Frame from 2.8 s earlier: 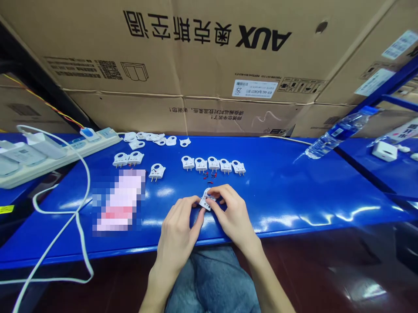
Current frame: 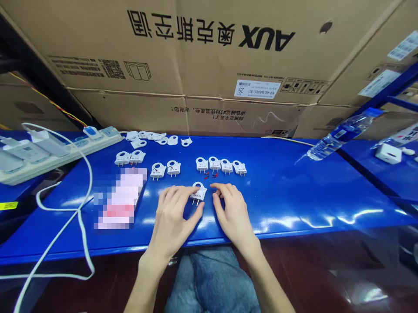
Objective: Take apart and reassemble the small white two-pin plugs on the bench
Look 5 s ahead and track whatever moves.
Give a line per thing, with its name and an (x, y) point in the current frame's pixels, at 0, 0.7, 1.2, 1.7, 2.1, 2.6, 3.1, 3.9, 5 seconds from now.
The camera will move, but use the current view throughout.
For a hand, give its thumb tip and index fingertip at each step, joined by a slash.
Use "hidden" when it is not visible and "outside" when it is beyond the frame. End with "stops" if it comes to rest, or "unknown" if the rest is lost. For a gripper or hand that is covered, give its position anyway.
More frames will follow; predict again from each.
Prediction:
white two-pin plug: (199, 192) (205, 196) (207, 200) (208, 200) (202, 194) (197, 188) (188, 174) (190, 166) (188, 164)
white two-pin plug: (202, 163) (202, 163) (202, 163) (202, 163) (202, 163) (202, 163) (202, 163) (202, 163) (199, 185)
left hand: (200, 202)/(200, 190) (201, 205)/(199, 197) (203, 208)/(204, 197) (203, 208)/(203, 199) (197, 202)/(194, 196) (194, 201)/(197, 194) (192, 190)/(195, 178) (192, 183)/(195, 169) (195, 193)/(195, 184)
right hand: (216, 194)/(209, 189) (216, 193)/(210, 193) (212, 197)/(207, 196) (213, 197)/(209, 191) (216, 196)/(209, 190) (218, 196)/(210, 184) (215, 197)/(210, 177) (217, 197)/(210, 180) (215, 195)/(211, 193)

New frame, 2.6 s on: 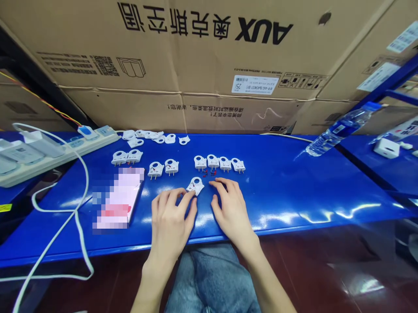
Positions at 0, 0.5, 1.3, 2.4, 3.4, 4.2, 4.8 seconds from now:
white two-pin plug: (195, 186) (186, 173) (188, 164) stops
white two-pin plug: (200, 162) (200, 162) (200, 162) (197, 183) (205, 188) stops
left hand: (193, 200)/(196, 193) (191, 189)/(193, 177) (190, 182)/(194, 168) (193, 191)/(193, 183) (198, 197)/(201, 190) (200, 200)/(200, 187) (203, 201)/(204, 193)
right hand: (217, 194)/(209, 182) (214, 195)/(208, 175) (216, 195)/(208, 178) (214, 193)/(210, 191) (215, 192)/(211, 192) (211, 193)/(210, 194) (211, 193)/(209, 189)

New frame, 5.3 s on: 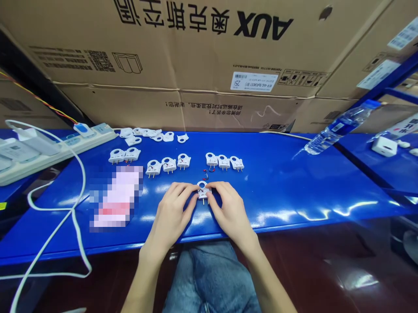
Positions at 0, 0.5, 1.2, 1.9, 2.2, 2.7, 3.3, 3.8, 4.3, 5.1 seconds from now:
white two-pin plug: (202, 190) (202, 190) (202, 189) (192, 177) (195, 173) (199, 166) (198, 161) stops
white two-pin plug: (211, 159) (211, 159) (211, 159) (211, 159) (211, 159) (211, 159) (213, 158) (212, 176) (208, 183) (214, 185)
small red wire component: (205, 174) (205, 174) (205, 174) (205, 174) (208, 179) (213, 187) (217, 182) (218, 183) (219, 184) (215, 186)
left hand: (197, 195)/(201, 190) (197, 195)/(202, 190) (200, 198)/(204, 193) (195, 192)/(200, 180) (195, 190)/(199, 178) (197, 184)/(201, 170) (209, 176)/(211, 160) (210, 185)/(216, 174) (206, 191)/(207, 185) (205, 194)/(214, 186)
right hand: (209, 192)/(204, 189) (209, 192)/(203, 189) (209, 192)/(204, 189) (218, 191)/(209, 179) (214, 193)/(206, 175) (216, 189)/(213, 187) (220, 186)/(215, 187) (222, 184)/(217, 185) (226, 183)/(216, 185) (220, 187)/(213, 184)

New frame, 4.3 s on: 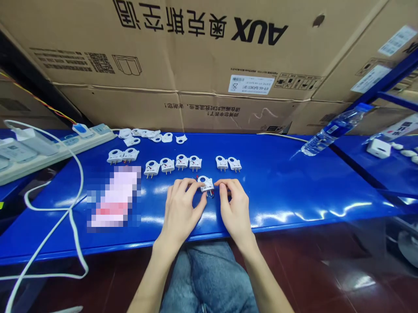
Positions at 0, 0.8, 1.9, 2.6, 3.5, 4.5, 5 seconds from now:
left hand: (204, 192)/(205, 186) (203, 194)/(212, 186) (205, 194)/(212, 190) (205, 194)/(211, 190) (200, 192)/(204, 183) (199, 191)/(201, 185) (199, 192)/(201, 185)
right hand: (223, 184)/(214, 185) (218, 187)/(211, 184) (216, 187)/(212, 188) (218, 185)/(215, 185) (221, 191)/(213, 186) (219, 189)/(210, 186) (216, 190)/(210, 181)

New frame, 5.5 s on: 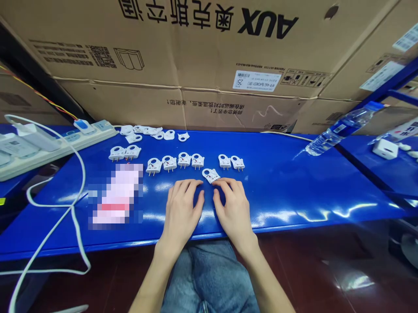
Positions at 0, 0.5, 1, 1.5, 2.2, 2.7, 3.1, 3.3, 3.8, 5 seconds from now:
white two-pin plug: (211, 176) (215, 171) (211, 164) stops
white two-pin plug: (225, 161) (225, 161) (225, 161) (225, 161) (224, 168) (215, 178) (215, 178) (215, 178) (215, 183) (218, 190)
small red wire component: hidden hidden hidden hidden (214, 202) (215, 200) (216, 198) (216, 197) (226, 192) (223, 190)
left hand: (202, 190)/(204, 184) (201, 191)/(204, 184) (203, 190)/(204, 184) (202, 190)/(204, 184) (202, 191)/(204, 184) (201, 190)/(203, 183) (201, 189)/(204, 182) (203, 189)/(205, 181) (210, 194)/(216, 188) (213, 197)/(215, 187)
right hand: (218, 189)/(212, 184) (217, 189)/(211, 178) (209, 186)/(209, 173) (208, 182)/(208, 168) (223, 183)/(218, 170) (216, 191)/(212, 186) (217, 199)/(214, 199) (219, 197)/(215, 198) (230, 189)/(226, 190) (228, 191)/(221, 190)

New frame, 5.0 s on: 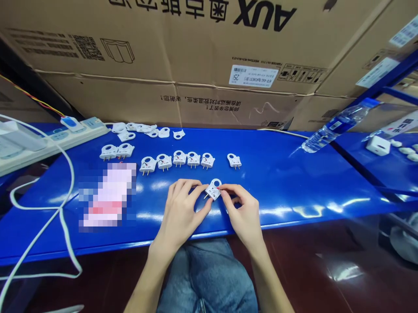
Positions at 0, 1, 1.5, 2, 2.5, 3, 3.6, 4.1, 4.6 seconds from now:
right hand: (224, 190)/(217, 189) (223, 193)/(218, 192) (222, 192)/(219, 191) (225, 193)/(221, 188) (224, 192)/(222, 188) (223, 192)/(222, 189) (223, 192)/(225, 188) (224, 192)/(225, 186) (223, 193)/(226, 185)

